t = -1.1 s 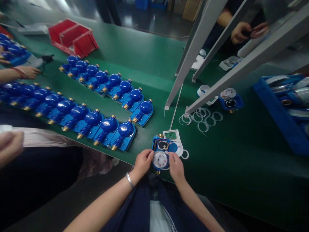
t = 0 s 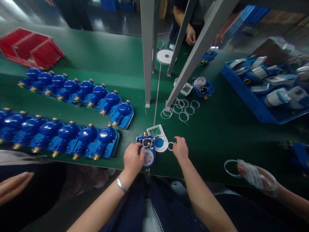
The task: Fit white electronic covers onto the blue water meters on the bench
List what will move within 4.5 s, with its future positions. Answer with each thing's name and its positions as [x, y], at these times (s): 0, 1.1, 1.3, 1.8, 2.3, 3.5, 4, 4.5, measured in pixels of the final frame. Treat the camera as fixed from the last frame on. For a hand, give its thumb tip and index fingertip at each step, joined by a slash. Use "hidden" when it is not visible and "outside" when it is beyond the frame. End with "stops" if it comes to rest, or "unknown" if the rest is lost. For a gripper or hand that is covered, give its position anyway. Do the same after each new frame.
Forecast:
white electronic cover: [158, 138] [164, 140] [163, 140] [162, 137] [164, 139] [163, 138] [165, 154] [164, 152]
coiled white cable: [171, 146] [173, 150] [174, 150] [175, 151] [171, 143] [141, 128] [146, 135] [146, 136]
left hand: [145, 148]/[143, 147] [166, 139]/[162, 137] [162, 133]/[160, 131] [170, 150]/[169, 152] [176, 149]/[171, 149] [140, 130]/[138, 129] [144, 136]/[144, 135] [144, 137]/[145, 138]
right hand: [175, 143]/[174, 138] [174, 149]/[174, 148] [175, 150]/[175, 149] [176, 149]/[177, 150] [173, 146]/[173, 144] [170, 137]/[170, 133] [170, 156]/[172, 148] [169, 152]/[168, 143]

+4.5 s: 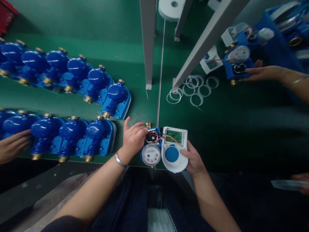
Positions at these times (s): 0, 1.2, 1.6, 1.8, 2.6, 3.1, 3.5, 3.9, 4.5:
blue water meter: [151, 148] [178, 146] [179, 144] [178, 145] [178, 146] [179, 146] [176, 148] [176, 147] [172, 142]
white electronic cover: [174, 149] [208, 149] [204, 148] [202, 147] [193, 143] [191, 142] [184, 143] [180, 140] [180, 139]
translucent sealing ring: [151, 154] [179, 154] [179, 155] [179, 156] [180, 154] [182, 153] [180, 153] hidden hidden
coiled white cable: [149, 130] [177, 130] hidden hidden hidden hidden hidden hidden hidden
left hand: [146, 131]/[148, 133] [175, 130]/[176, 129] [184, 143]/[180, 126] [189, 147]/[187, 129] [179, 135]/[179, 133] [180, 133]/[178, 134] [179, 130]/[178, 134] [177, 130]/[178, 133] [171, 134]/[170, 124]
right hand: [181, 150]/[177, 137] [224, 143]/[202, 134] [220, 142]/[204, 138] [215, 142]/[204, 130] [198, 146]/[198, 129] [194, 147]/[196, 130] [186, 148]/[192, 130] [180, 147]/[186, 131] [175, 145]/[181, 131]

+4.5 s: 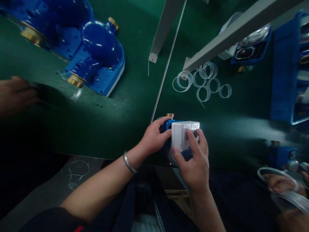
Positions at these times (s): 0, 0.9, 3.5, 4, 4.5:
blue water meter: [169, 139] [177, 141] [163, 151] [186, 168] [182, 156]
white electronic cover: [184, 140] [183, 135] hidden [169, 160] [165, 152]
translucent sealing ring: hidden hidden hidden [161, 138] [156, 109]
right hand: [176, 146]/[187, 130] [172, 145]/[181, 130] [167, 156]/[165, 142] [190, 168]/[181, 155] [178, 159]/[174, 152]

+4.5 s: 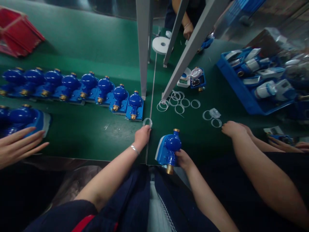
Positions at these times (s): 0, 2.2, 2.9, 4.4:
blue water meter: [170, 150] [131, 137] [129, 139] [126, 141]
white electronic cover: [159, 149] hidden hidden [139, 140]
blue water meter: [197, 79] [203, 80] [181, 145] [158, 140]
white electronic cover: [184, 78] [195, 69] [172, 126] [180, 127]
translucent sealing ring: [147, 123] [132, 132] [131, 130] hidden
left hand: [149, 130]/[150, 132] [132, 137]/[136, 133] [133, 136]/[135, 133] [159, 138]/[158, 137]
right hand: [167, 151]/[165, 149] [210, 78]/[207, 79] [175, 149]/[177, 149] [190, 134]/[182, 135]

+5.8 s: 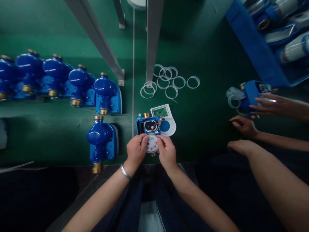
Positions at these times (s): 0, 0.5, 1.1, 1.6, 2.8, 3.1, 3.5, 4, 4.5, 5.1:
blue water meter: [150, 133] [149, 134] [154, 135] [149, 128] [153, 137] [153, 137] [152, 137] [153, 136] [152, 137] [155, 139]
white electronic cover: [164, 120] [164, 120] [166, 119] [166, 121] [166, 121] [166, 121] [163, 121] [166, 122] [172, 127] [177, 130]
coiled white cable: hidden [165, 144] [168, 143] [172, 142] [147, 117] [145, 118] [144, 120] [153, 119] hidden hidden
left hand: [146, 137]/[147, 137] [146, 137]/[147, 138] [152, 124]/[153, 123] [164, 140]/[163, 132] [146, 120]/[146, 117] unknown
right hand: [159, 139]/[155, 137] [181, 130]/[180, 126] [163, 134]/[161, 136] [173, 128]/[172, 126] [185, 122]/[186, 117] [183, 130]/[182, 123] [171, 127]/[172, 122] [173, 123]/[173, 117] [181, 125]/[173, 119] [191, 125]/[183, 129]

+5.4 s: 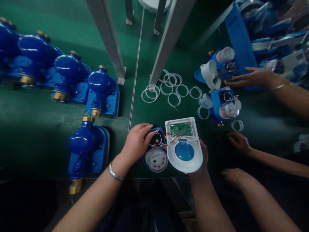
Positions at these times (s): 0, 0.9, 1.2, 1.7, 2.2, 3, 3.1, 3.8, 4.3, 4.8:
blue water meter: [155, 151] [153, 147] [153, 149] [152, 150] [153, 151] [151, 150] [151, 150] [151, 148] [147, 146] [145, 145]
white electronic cover: [184, 144] [176, 144] [170, 148] [163, 149] [159, 148] [155, 147] [154, 147] [152, 146] [147, 145] [146, 144]
left hand: [152, 132]/[153, 127] [166, 150]/[157, 138] [155, 141]/[157, 131] [153, 139]/[153, 137] [156, 144]/[152, 137] [155, 142]/[151, 137] [155, 141]/[153, 134] [152, 135]/[148, 140] [147, 136]/[151, 135] [145, 149]/[146, 138]
right hand: [196, 138]/[186, 139] [188, 143]/[183, 124] [182, 152]/[176, 128] [172, 154]/[171, 130] [170, 155]/[170, 130] [167, 155]/[168, 130] [166, 155]/[168, 130] [164, 155]/[170, 131] [155, 156]/[160, 134] [152, 155]/[156, 134]

